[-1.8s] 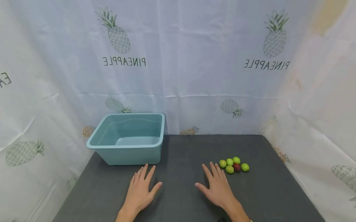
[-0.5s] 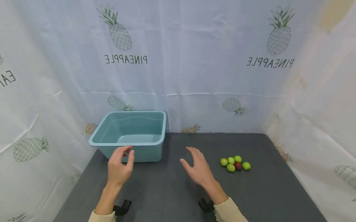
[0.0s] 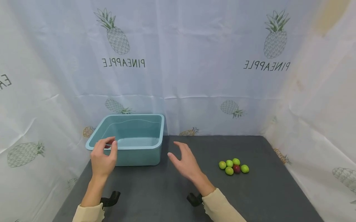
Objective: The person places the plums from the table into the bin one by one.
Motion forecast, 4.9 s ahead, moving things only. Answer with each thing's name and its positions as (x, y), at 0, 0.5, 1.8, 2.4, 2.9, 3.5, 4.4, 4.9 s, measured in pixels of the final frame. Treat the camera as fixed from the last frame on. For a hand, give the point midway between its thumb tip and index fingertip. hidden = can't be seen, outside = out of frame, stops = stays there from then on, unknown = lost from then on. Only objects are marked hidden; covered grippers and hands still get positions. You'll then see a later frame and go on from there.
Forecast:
teal plastic bin: (128, 139) (128, 139) (130, 139) (132, 142) (136, 143) (142, 145) (149, 148) (153, 150)
left hand: (113, 142) (95, 137) (91, 136) (95, 137) (100, 139) (105, 142) (112, 145) (115, 147)
right hand: (171, 148) (166, 140) (157, 137) (161, 138) (166, 140) (173, 142) (182, 146) (186, 148)

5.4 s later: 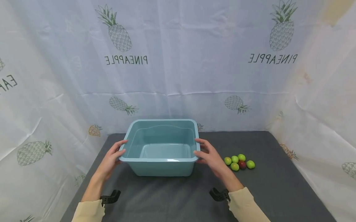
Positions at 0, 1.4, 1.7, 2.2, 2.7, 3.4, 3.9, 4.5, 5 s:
teal plastic bin: (161, 148) (172, 152) (174, 153) (177, 155) (181, 156) (184, 158) stops
left hand: (123, 146) (135, 151) (137, 150) (142, 151) (144, 152) (148, 154) (149, 155) (147, 155) (146, 155)
right hand: (195, 146) (210, 152) (212, 153) (217, 155) (226, 156) (247, 156) (251, 155) (253, 161) (251, 164)

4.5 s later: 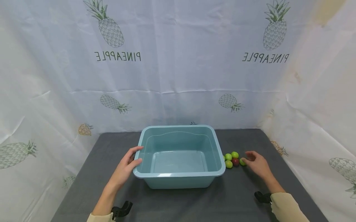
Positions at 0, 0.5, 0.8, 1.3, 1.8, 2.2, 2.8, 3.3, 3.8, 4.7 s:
green plum: (243, 162) (243, 161) (244, 161) (243, 162) (242, 161) (242, 159) (239, 157) (234, 153) (229, 149) (217, 144)
right hand: (246, 158) (244, 161) (246, 162) (244, 162) (243, 161) (241, 158) (238, 156) (234, 152) (228, 148) (215, 143)

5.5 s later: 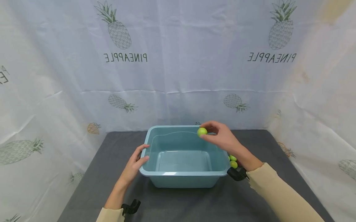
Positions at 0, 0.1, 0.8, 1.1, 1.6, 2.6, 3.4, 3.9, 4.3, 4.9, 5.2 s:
green plum: (202, 133) (199, 131) (183, 130) (179, 130) (175, 134) (173, 146) (168, 170) hidden hidden hidden hidden
right hand: (201, 133) (198, 132) (181, 130) (177, 131) (173, 135) (170, 148) (173, 138) (185, 130) (200, 129) (225, 136) (233, 142)

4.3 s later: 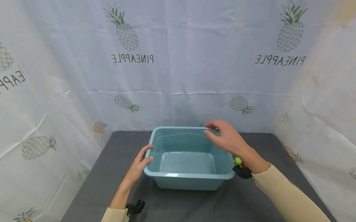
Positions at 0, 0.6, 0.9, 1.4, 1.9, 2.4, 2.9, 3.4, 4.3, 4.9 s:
dark red plum: (244, 165) (244, 165) (244, 165) (244, 165) (244, 165) (244, 165) (246, 166) (245, 166) (242, 160) (240, 155)
right hand: (205, 131) (230, 138) (238, 145) (244, 155) (246, 163) (246, 169) (246, 169) (247, 169) (242, 164) (240, 156)

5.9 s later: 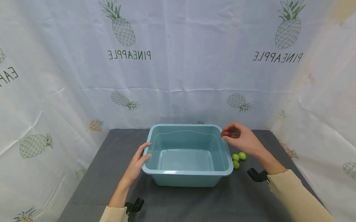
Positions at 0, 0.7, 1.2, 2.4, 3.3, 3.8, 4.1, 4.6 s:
dark red plum: (226, 134) (210, 127) (197, 126) (177, 129) (172, 139) (172, 145) (173, 158) (173, 158)
right hand: (225, 135) (208, 128) (195, 127) (174, 132) (169, 142) (169, 146) (168, 146) (166, 142)

